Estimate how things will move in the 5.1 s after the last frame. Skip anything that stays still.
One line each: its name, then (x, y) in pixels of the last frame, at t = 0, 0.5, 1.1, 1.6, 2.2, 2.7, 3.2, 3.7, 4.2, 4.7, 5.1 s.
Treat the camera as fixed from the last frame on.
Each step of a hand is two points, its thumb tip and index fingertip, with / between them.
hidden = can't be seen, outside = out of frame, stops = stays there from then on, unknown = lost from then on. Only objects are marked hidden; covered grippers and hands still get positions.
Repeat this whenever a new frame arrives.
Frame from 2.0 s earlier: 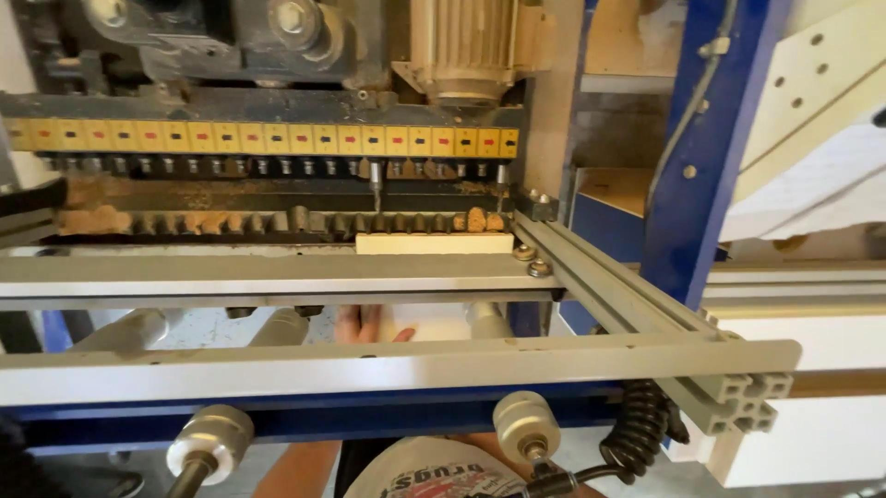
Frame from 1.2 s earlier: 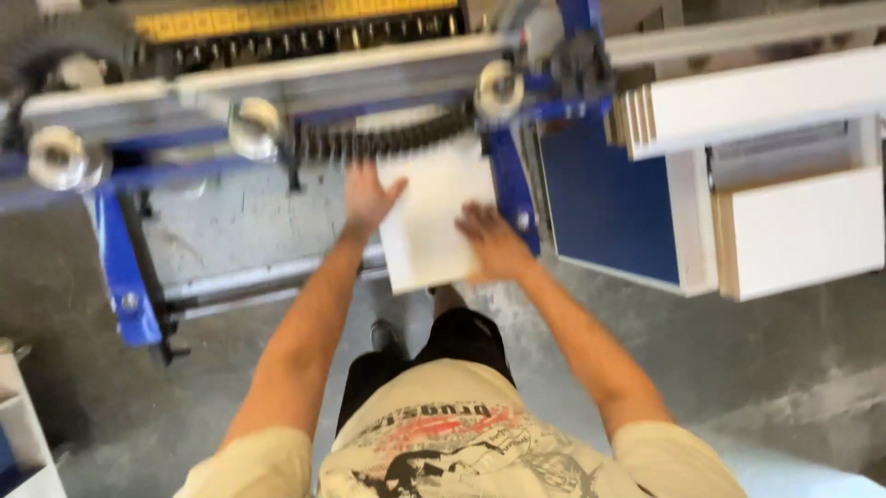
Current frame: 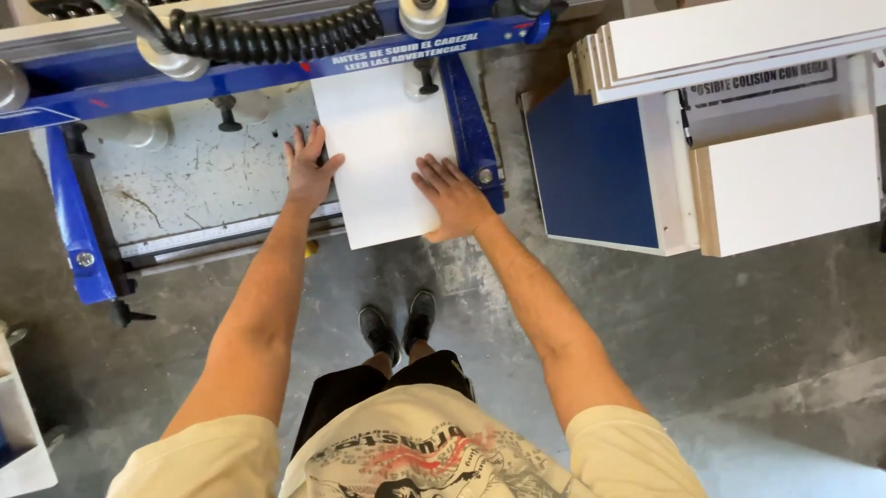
white rectangular panel: (386, 152) (394, 134) (404, 136) (403, 145) (392, 142) (387, 143) (386, 150) stops
left hand: (344, 154)/(318, 126) (362, 153)/(334, 129) (304, 298)/(303, 265) (289, 267)/(284, 239) (351, 149)/(329, 119) (342, 151)/(317, 121) stops
right hand: (427, 239)/(410, 178) (435, 233)/(418, 174) (440, 237)/(426, 167) (433, 240)/(423, 171) (431, 237)/(415, 172) (424, 238)/(404, 181) stops

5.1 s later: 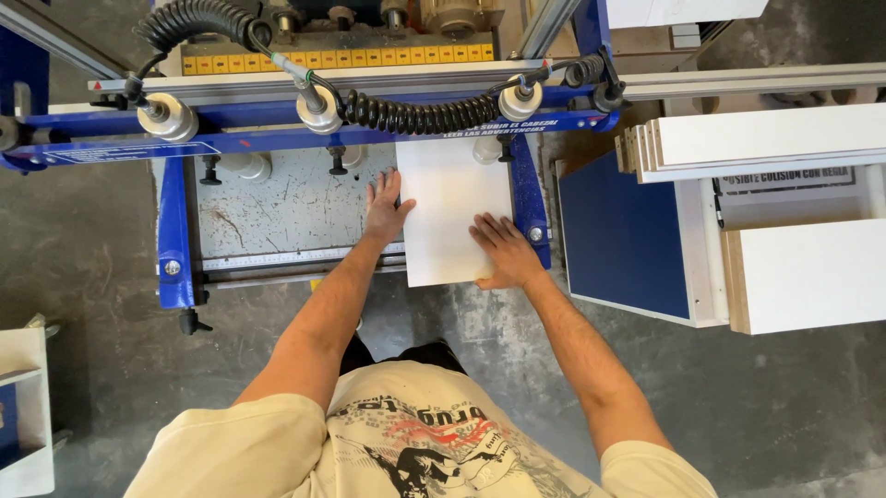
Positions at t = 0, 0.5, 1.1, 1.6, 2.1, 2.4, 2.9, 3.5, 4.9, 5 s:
silver pneumatic clamp cylinder: (519, 100) (519, 100) (519, 100) (519, 100) (506, 116) (506, 115) (485, 117) (471, 111) (487, 99) (487, 99)
left hand: (414, 199)/(397, 171) (415, 197)/(397, 170) (416, 198)/(398, 171) (415, 199)/(398, 172) (498, 172)/(482, 143) (503, 165)/(488, 156) (499, 155)/(478, 142) (479, 156)/(458, 146) (416, 265)/(405, 270) (422, 266)/(406, 267)
right hand: (477, 282)/(468, 229) (477, 282)/(469, 228) (478, 285)/(468, 228) (479, 285)/(471, 230) (495, 114)/(539, 86) (504, 114)/(510, 82) (487, 133)/(483, 80) (453, 124)/(463, 81) (497, 277)/(500, 286) (510, 269)/(507, 275)

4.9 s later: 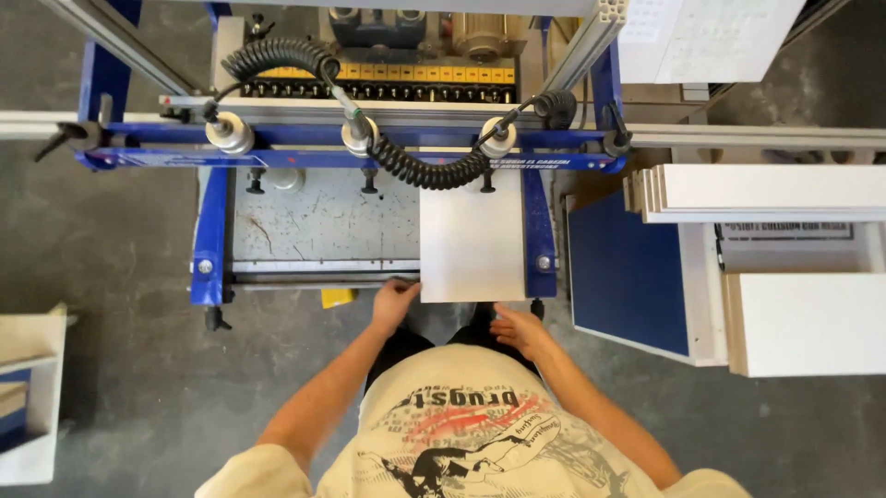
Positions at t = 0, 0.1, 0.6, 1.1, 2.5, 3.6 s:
white rectangular panel: (471, 225) (470, 224) (456, 272) (423, 399) outside outside
left hand: (420, 281)/(408, 285) (425, 282)/(410, 283) (418, 310)/(405, 303) (388, 427)/(387, 425) outside outside
right hand: (496, 298)/(498, 307) (508, 292)/(506, 298) (489, 306)/(496, 311) (474, 405)/(480, 397) outside outside

